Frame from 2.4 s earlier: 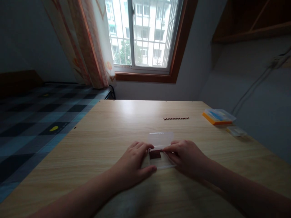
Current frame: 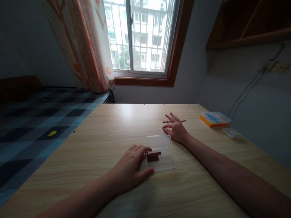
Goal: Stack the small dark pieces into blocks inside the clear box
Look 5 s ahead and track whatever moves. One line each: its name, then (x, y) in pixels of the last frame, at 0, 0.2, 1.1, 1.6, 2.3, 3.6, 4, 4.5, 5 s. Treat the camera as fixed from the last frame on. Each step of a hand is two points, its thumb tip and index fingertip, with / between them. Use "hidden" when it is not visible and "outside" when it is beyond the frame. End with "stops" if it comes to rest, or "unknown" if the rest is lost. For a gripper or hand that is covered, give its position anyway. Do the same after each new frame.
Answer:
small dark brown piece: (163, 128) (165, 129) (163, 160) (163, 160) (160, 157) (159, 156) (159, 156) (158, 156) hidden
right hand: (164, 129)/(163, 129) (167, 128)/(166, 128) (164, 162)/(164, 164) (168, 162)/(167, 166) (165, 160)/(162, 162) (165, 159)/(161, 161) (164, 159)/(163, 163) (166, 156)/(163, 158) (174, 128)/(170, 123)

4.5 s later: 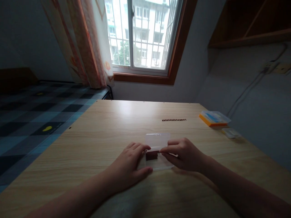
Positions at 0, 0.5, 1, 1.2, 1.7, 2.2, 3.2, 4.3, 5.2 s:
small dark brown piece: (162, 121) (162, 121) (162, 120) (162, 122) (171, 134) (165, 155) (159, 155) (158, 155) hidden
right hand: (166, 155)/(162, 157) (173, 126)/(170, 122) (164, 122)/(162, 121) (164, 123)/(163, 123) (171, 133)/(170, 134) (169, 155)/(166, 158) (165, 158)/(160, 162) (179, 129)/(174, 128) (166, 125)/(164, 125)

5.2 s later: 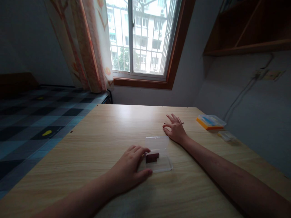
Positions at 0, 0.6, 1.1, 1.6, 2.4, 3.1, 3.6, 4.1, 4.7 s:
small dark brown piece: (163, 127) (164, 129) (164, 130) (167, 126) (163, 160) (162, 158) (160, 155) stops
right hand: (165, 129)/(163, 128) (167, 129)/(164, 127) (169, 129)/(164, 127) (169, 126)/(168, 126) (166, 159)/(164, 161) (167, 159)/(166, 164) (164, 158)/(163, 161) (164, 157)/(162, 160) (179, 127)/(175, 122)

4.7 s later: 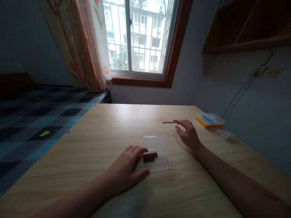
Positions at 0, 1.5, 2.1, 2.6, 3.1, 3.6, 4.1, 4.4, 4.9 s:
small dark brown piece: (163, 123) (165, 129) (165, 131) (174, 150) (159, 162) (158, 163) (155, 159) stops
right hand: (177, 126)/(173, 121) (166, 131)/(165, 131) (166, 131)/(165, 132) (175, 151)/(171, 151) (162, 162)/(159, 166) (165, 163)/(159, 169) (162, 160)/(158, 164) stops

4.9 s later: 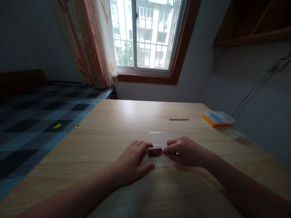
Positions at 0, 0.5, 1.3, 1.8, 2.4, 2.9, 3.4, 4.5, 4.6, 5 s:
small dark brown piece: (170, 120) (170, 120) (170, 120) (170, 120) (172, 125) (173, 126) (186, 118) (165, 158) (165, 157) (163, 154)
right hand: (168, 155)/(164, 158) (183, 122)/(180, 120) (190, 121)/(186, 113) (175, 123)/(171, 117) (173, 126)/(172, 126) (173, 126)/(172, 126) (187, 119)/(185, 119) (171, 160)/(167, 164) (171, 158)/(167, 163) (169, 156)/(164, 160)

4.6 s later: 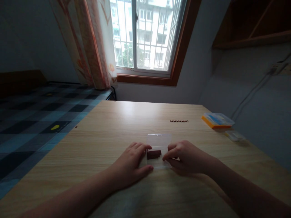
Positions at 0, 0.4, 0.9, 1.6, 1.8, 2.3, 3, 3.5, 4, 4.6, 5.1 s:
small dark brown piece: (170, 121) (170, 121) (170, 121) (170, 121) (170, 121) (170, 121) (170, 121) (170, 121) (170, 121) (171, 122) (174, 128)
right hand: (170, 161)/(166, 166) (168, 159)/(163, 163) (168, 158)/(163, 162) (170, 159)/(165, 163) (168, 158)/(164, 162) (168, 158)/(167, 163) (168, 157)/(166, 162) (188, 126)/(183, 127) (174, 128)/(173, 121) (171, 127)/(170, 122) (174, 129)/(174, 129)

